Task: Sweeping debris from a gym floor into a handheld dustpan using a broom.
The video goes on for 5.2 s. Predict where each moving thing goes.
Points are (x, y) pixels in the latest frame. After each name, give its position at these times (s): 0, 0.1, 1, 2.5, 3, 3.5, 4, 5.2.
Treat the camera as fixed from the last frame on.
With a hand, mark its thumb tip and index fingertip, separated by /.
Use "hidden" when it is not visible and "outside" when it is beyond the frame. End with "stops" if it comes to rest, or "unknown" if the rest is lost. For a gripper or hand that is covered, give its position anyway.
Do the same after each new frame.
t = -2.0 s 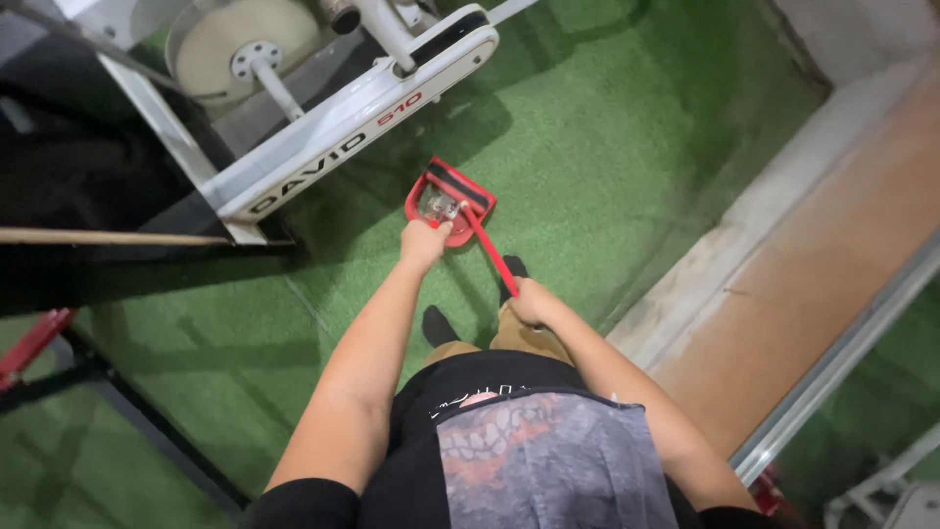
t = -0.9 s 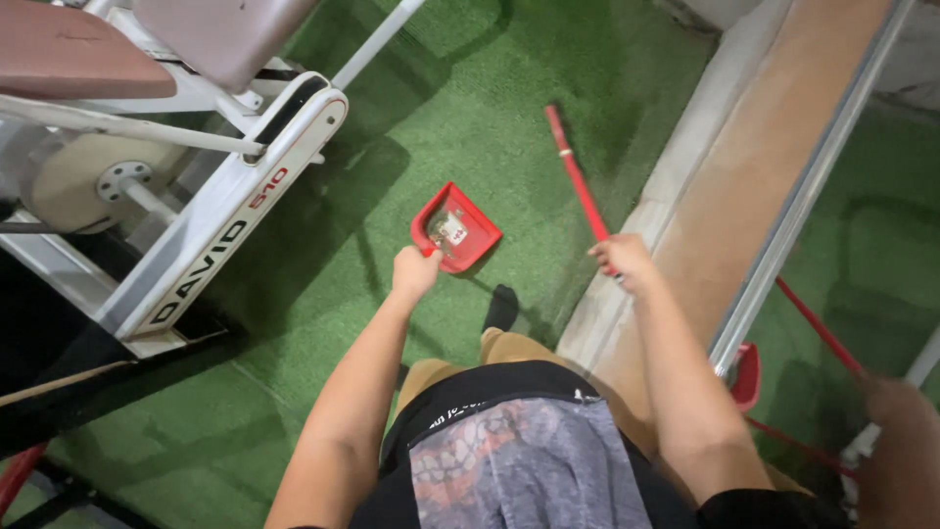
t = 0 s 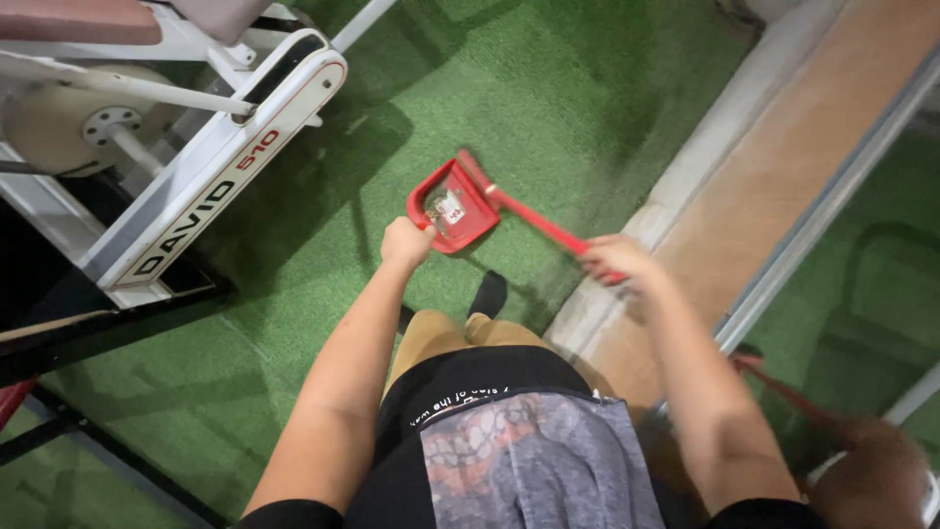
red dustpan: (452, 207) (448, 206) (410, 201) (367, 80) (357, 87) (354, 93) (367, 102) (549, 51)
red broom with black bristles: (523, 213) (557, 175) (441, 200) (410, 107) (500, 54) (395, 122) (411, 118) (623, 67)
left hand: (433, 229)/(419, 235) (426, 229)/(410, 236) (378, 213)/(367, 226) (358, 92)/(346, 108) (359, 95)/(349, 110) (351, 99)/(340, 115) (366, 122)/(357, 134) (527, 78)/(513, 81)
right hand: (582, 258)/(576, 253) (608, 233)/(602, 231) (476, 262)/(475, 264) (444, 173)/(439, 176) (510, 127)/(510, 121) (424, 192)/(421, 184) (444, 179)/(446, 180) (604, 142)/(599, 144)

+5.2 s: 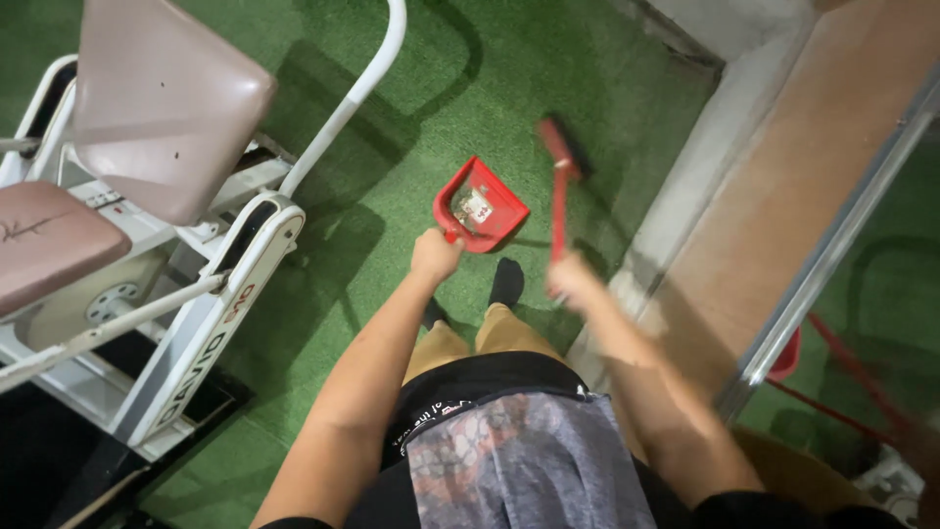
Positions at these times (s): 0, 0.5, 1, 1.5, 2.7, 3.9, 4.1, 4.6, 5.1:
red dustpan: (479, 207) (474, 212) (467, 214) (459, 214) (333, 165) (484, 56) (492, 52) stops
red broom with black bristles: (560, 194) (541, 195) (502, 246) (511, 198) (371, 177) outside (622, 8) (570, 31) (593, 4)
left hand: (461, 241)/(451, 238) (459, 230)/(447, 233) (456, 234)/(443, 238) (410, 243)/(409, 239) (327, 179)/(322, 184) (470, 91)/(459, 88) (487, 88)/(470, 88) (497, 71)/(484, 77) (490, 80)/(478, 85)
right hand: (551, 270)/(548, 269) (589, 270)/(583, 249) (510, 316)/(504, 301) (553, 259)/(558, 254) (399, 237)/(396, 222) (666, 22)/(672, 12) (631, 90)/(631, 95) (658, 64)/(635, 58) (598, 86)/(596, 86)

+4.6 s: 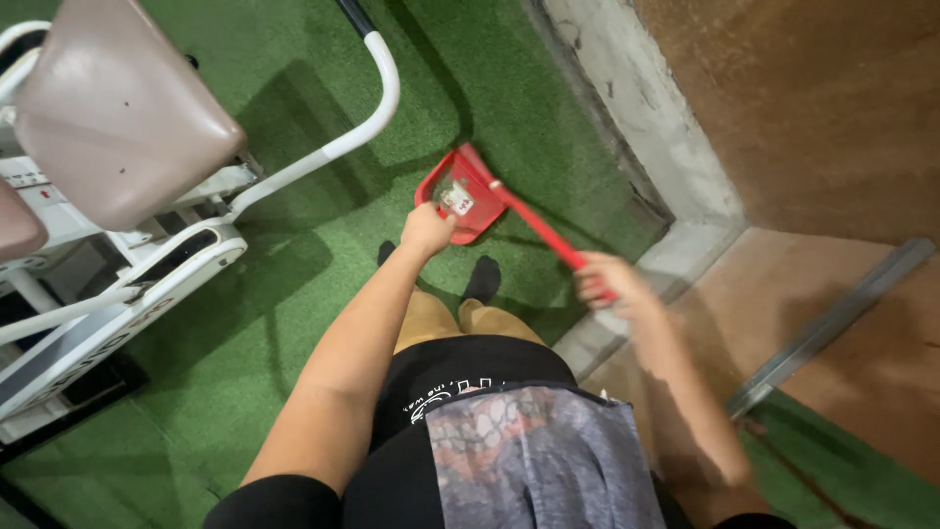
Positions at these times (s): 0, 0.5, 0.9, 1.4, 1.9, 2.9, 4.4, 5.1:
red dustpan: (458, 198) (460, 197) (443, 198) (394, 173) (352, 162) (358, 149) (286, 196) (369, 128)
red broom with black bristles: (523, 210) (556, 182) (488, 219) (491, 147) (500, 56) (472, 8) (352, 177) (448, 92)
left hand: (452, 217)/(442, 212) (443, 224)/(434, 218) (420, 223)/(413, 217) (362, 196)/(360, 194) (348, 196)/(345, 192) (357, 183)/(348, 182) (298, 232)/(290, 230) (359, 167)/(350, 165)
right hand: (582, 273)/(570, 251) (540, 251)/(539, 249) (513, 278)/(505, 256) (538, 197)/(540, 186) (526, 100)/(537, 98) (503, 69)/(502, 59) (403, 219)/(396, 212) (513, 126)/(501, 112)

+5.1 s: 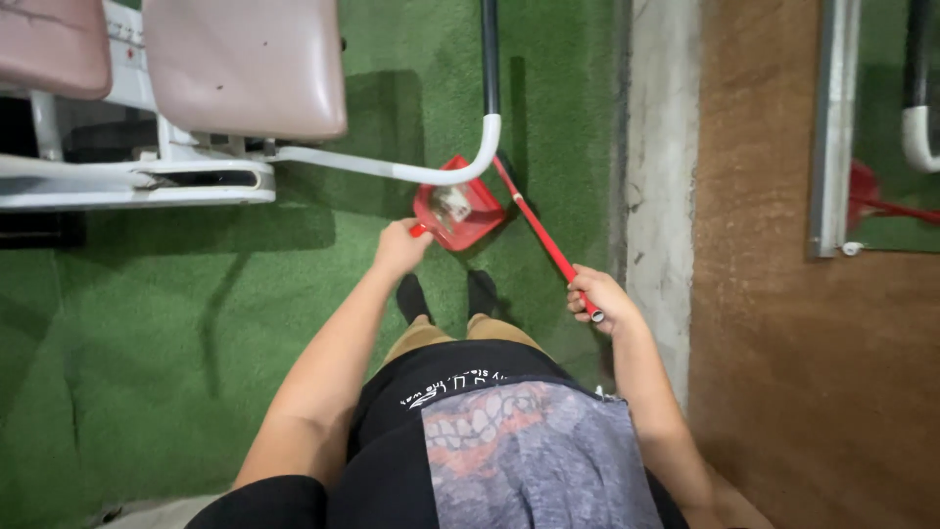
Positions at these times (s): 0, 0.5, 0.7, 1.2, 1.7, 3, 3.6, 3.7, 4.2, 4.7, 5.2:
red dustpan: (457, 207) (549, 166) (554, 122) (547, 23) outside outside outside outside outside outside outside
red broom with black bristles: (536, 226) (590, 183) (595, 145) (583, 42) outside outside outside outside outside outside outside
left hand: (430, 234)/(422, 223) (505, 201)/(502, 187) (519, 163)/(518, 149) (519, 69)/(515, 59) (519, 14)/(514, 8) outside outside outside outside outside outside
right hand: (570, 287)/(565, 266) (614, 259)/(609, 236) (620, 223)/(618, 201) (607, 117)/(610, 101) (626, 3)/outside outside outside outside outside outside outside

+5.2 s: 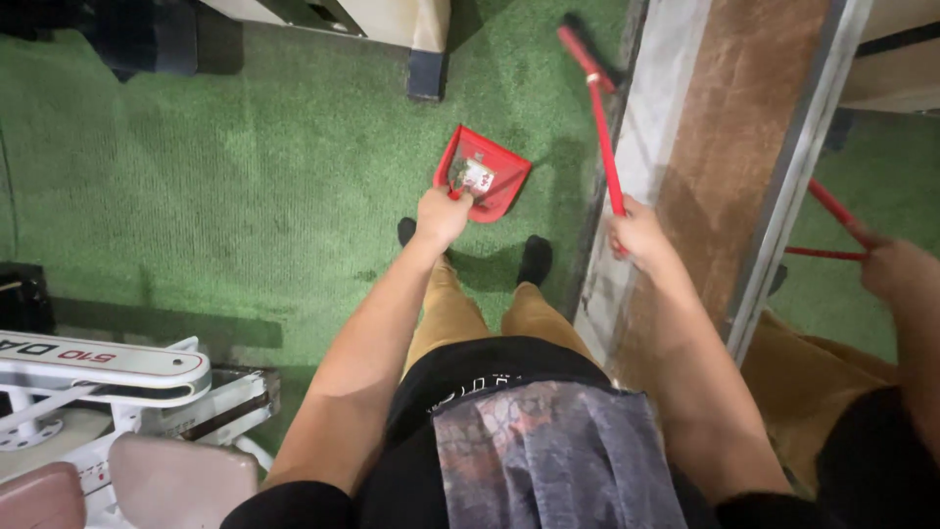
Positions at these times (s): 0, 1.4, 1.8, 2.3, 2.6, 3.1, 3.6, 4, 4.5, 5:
red dustpan: (480, 175) (464, 194) (396, 219) (300, 222) (275, 224) (257, 226) (254, 213) (257, 204) (269, 219) (280, 230)
red broom with black bristles: (601, 121) (520, 194) (556, 92) (349, 221) (272, 159) (308, 169) (202, 93) (285, 126) (278, 182) (295, 160)
left hand: (467, 194)/(458, 197) (444, 224)/(431, 216) (362, 271)/(354, 260) (303, 248)/(299, 242) (254, 275)/(256, 271) (267, 250)/(269, 253) (252, 246)/(249, 251) (270, 222)/(267, 224) (282, 236)/(279, 238) (291, 242)/(292, 247)
right hand: (608, 221)/(602, 211) (598, 249)/(581, 230) (595, 134)/(603, 133) (399, 264)/(397, 256) (368, 167)/(354, 159) (367, 221)/(367, 220) (269, 46)/(264, 45) (352, 142)/(352, 147) (332, 168)/(334, 168) (362, 106)/(366, 110)

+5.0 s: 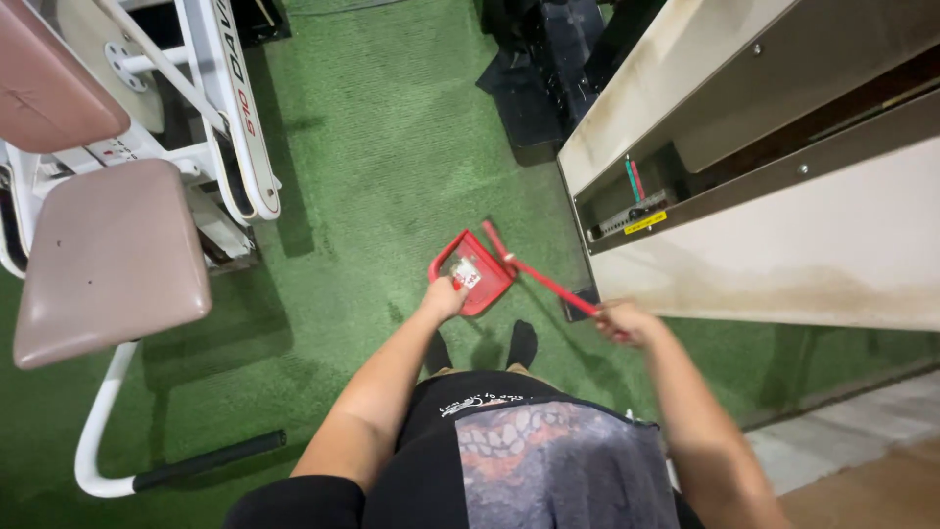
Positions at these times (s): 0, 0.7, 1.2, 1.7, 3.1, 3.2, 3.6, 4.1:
red dustpan: (470, 275) (467, 270) (454, 262) (444, 262) (378, 233) (372, 231) (342, 208) (340, 203)
red broom with black bristles: (530, 272) (505, 280) (555, 203) (493, 256) (412, 237) (421, 221) (486, 175) (379, 218)
left hand: (466, 288)/(455, 285) (462, 286)/(454, 279) (419, 265)/(417, 267) (438, 276)/(426, 277) (359, 244)/(351, 250) (338, 239)/(332, 239) (312, 220)/(313, 218) (328, 211)/(322, 208)
right hand: (596, 314)/(593, 317) (533, 334)/(528, 333) (587, 245)/(591, 253) (530, 305)/(531, 310) (452, 296)/(456, 296) (474, 256)/(473, 260) (507, 195)/(513, 196) (400, 274)/(400, 278)

